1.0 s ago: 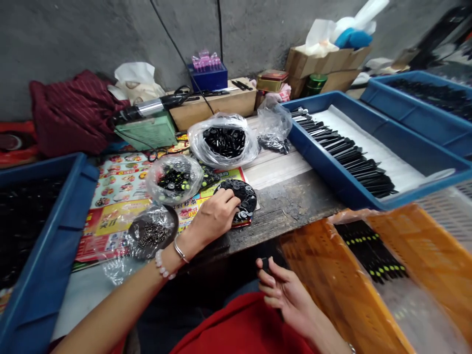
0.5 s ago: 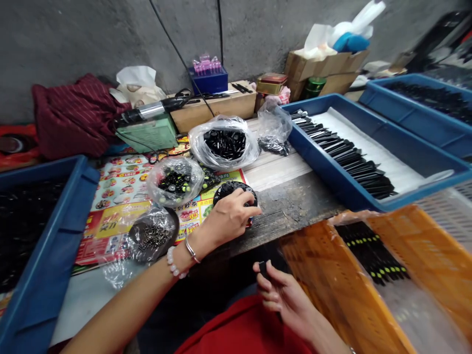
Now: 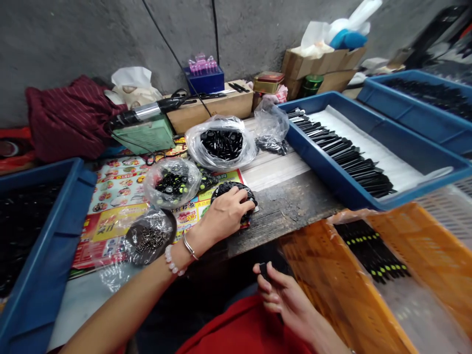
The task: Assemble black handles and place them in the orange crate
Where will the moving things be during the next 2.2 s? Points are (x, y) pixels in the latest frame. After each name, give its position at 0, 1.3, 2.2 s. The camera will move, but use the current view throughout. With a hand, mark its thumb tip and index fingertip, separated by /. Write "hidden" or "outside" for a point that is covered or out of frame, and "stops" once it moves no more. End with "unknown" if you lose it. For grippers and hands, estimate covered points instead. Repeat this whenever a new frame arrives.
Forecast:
black plastic handle arm: (266, 274) (277, 291) (265, 303)
left hand: (246, 209)/(251, 210) (276, 218)/(276, 220) (245, 273)/(256, 279)
right hand: (268, 263)/(256, 271) (270, 271)/(257, 275) (254, 286)/(245, 282)

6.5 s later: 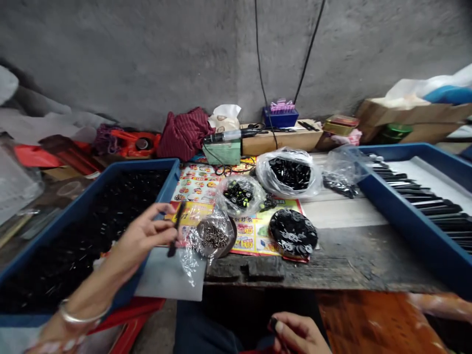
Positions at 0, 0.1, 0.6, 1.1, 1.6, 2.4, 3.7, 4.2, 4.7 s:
black plastic handle arm: hidden (281, 334) (298, 337) (309, 335) (306, 332) (310, 340) (299, 327) (302, 332) (306, 336)
second black plastic handle arm: (176, 228) (214, 256) (258, 293) (264, 322) (278, 318) (303, 335) (297, 325) (300, 329) (304, 333)
left hand: (180, 231)/(174, 215) (217, 255)/(211, 246) (258, 289)/(261, 291) (264, 324)/(273, 325) (277, 332)/(274, 331) (287, 316)/(285, 318) (305, 229)/(310, 230) (285, 158)/(286, 155) (301, 187)/(302, 182)

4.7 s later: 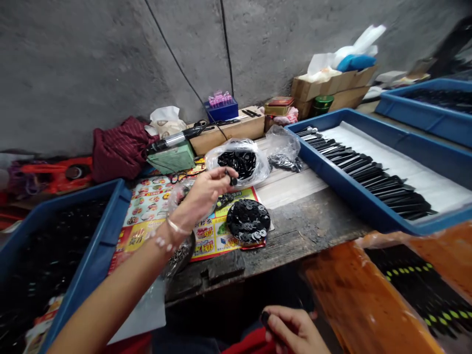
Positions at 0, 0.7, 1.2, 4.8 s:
black plastic handle arm: (268, 324) (255, 337) (257, 328) hidden
second black plastic handle arm: (266, 322) (252, 335) (255, 328) hidden
black plastic hinge piece: (233, 181) (233, 310) (241, 317) hidden
left hand: (234, 183)/(237, 177) (234, 308)/(238, 299) (238, 315)/(242, 312) unknown
right hand: (267, 315)/(258, 326) (249, 323)/(242, 330) (256, 324)/(245, 324) outside

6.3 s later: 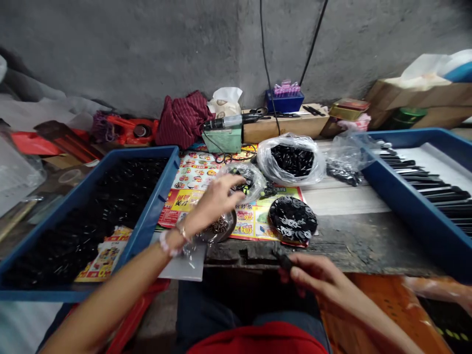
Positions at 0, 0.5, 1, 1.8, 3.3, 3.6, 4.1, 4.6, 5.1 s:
black plastic handle arm: (292, 272) (267, 194) (272, 199) (299, 288) (283, 290) (288, 294) (293, 304) (288, 303) (288, 301)
second black plastic handle arm: (291, 272) (266, 194) (271, 199) (298, 288) (282, 290) (287, 294) (293, 304) (287, 303) (287, 301)
black plastic hinge piece: (282, 259) (261, 190) (265, 189) (295, 266) (282, 278) (283, 283) (285, 288) (281, 285) (281, 288)
left hand: (243, 196)/(248, 184) (235, 165)/(236, 168) (221, 181)/(224, 180) (218, 221)/(219, 221) (275, 283)/(288, 289) (274, 286)/(287, 291) (277, 290)/(291, 297) (280, 297)/(293, 299) (276, 287)/(280, 288)
right hand: (285, 272)/(280, 279) (262, 197)/(257, 198) (265, 200)/(262, 205) (306, 276)/(297, 288) (282, 294)/(269, 282) (283, 299)/(272, 283) (286, 302)/(273, 289) (285, 303)/(272, 302) (282, 302)/(269, 294)

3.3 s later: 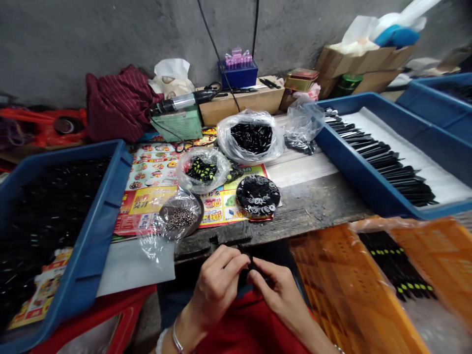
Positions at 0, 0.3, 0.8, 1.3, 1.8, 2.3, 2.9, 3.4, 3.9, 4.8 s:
black plastic handle arm: (251, 267) (255, 270) (260, 278) (256, 278) (256, 276) (256, 280) (257, 299) (257, 296) (255, 293) (225, 272)
second black plastic handle arm: (251, 267) (254, 270) (259, 278) (255, 278) (255, 276) (255, 280) (256, 299) (256, 296) (255, 293) (225, 272)
black plastic hinge piece: (250, 257) (251, 261) (252, 265) (249, 264) (249, 266) (248, 270) (252, 296) (254, 292) (242, 281) (220, 259)
left hand: (241, 264)/(253, 267) (241, 267)/(253, 268) (244, 271)/(256, 273) (246, 276)/(259, 274) (245, 267)/(248, 267) (246, 273)/(250, 268) (250, 299)/(256, 298) (252, 297)/(258, 289) (254, 298)/(260, 293) (222, 268)/(226, 264)
right hand: (249, 272)/(239, 264) (252, 276)/(241, 264) (255, 278)/(243, 269) (254, 278)/(244, 281) (251, 278)/(240, 275) (249, 282)/(241, 291) (257, 302)/(257, 319) (258, 300)/(254, 313) (254, 292)/(256, 312) (241, 280)/(229, 276)

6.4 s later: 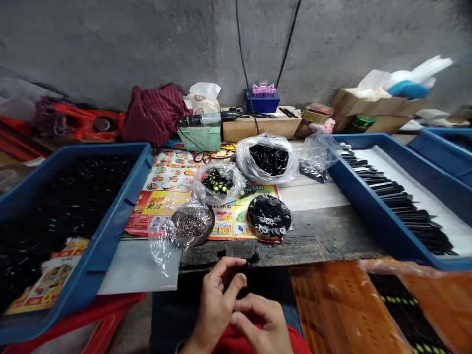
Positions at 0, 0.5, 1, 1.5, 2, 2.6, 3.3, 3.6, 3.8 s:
black plastic handle arm: (243, 276) (246, 281) (248, 286) (254, 293) stops
second black plastic handle arm: (243, 276) (245, 281) (247, 286) (253, 293) stops
black plastic hinge piece: (250, 262) (252, 263) (250, 269) (255, 279) (256, 280) (256, 284) stops
small round black cap: (238, 230) (247, 261) (257, 293) (258, 282) stops
left hand: (244, 274)/(243, 265) (248, 277)/(246, 269) (246, 279)/(244, 270) (252, 287)/(253, 282) (254, 289)/(256, 286) (256, 293)/(257, 289) stops
right hand: (229, 316)/(227, 320) (226, 328)/(222, 322) (258, 296)/(255, 289) (258, 291)/(258, 280) (257, 290)/(259, 282) (261, 286)/(260, 297) (261, 286)/(260, 285) (261, 285)/(259, 291) (263, 285)/(259, 298)

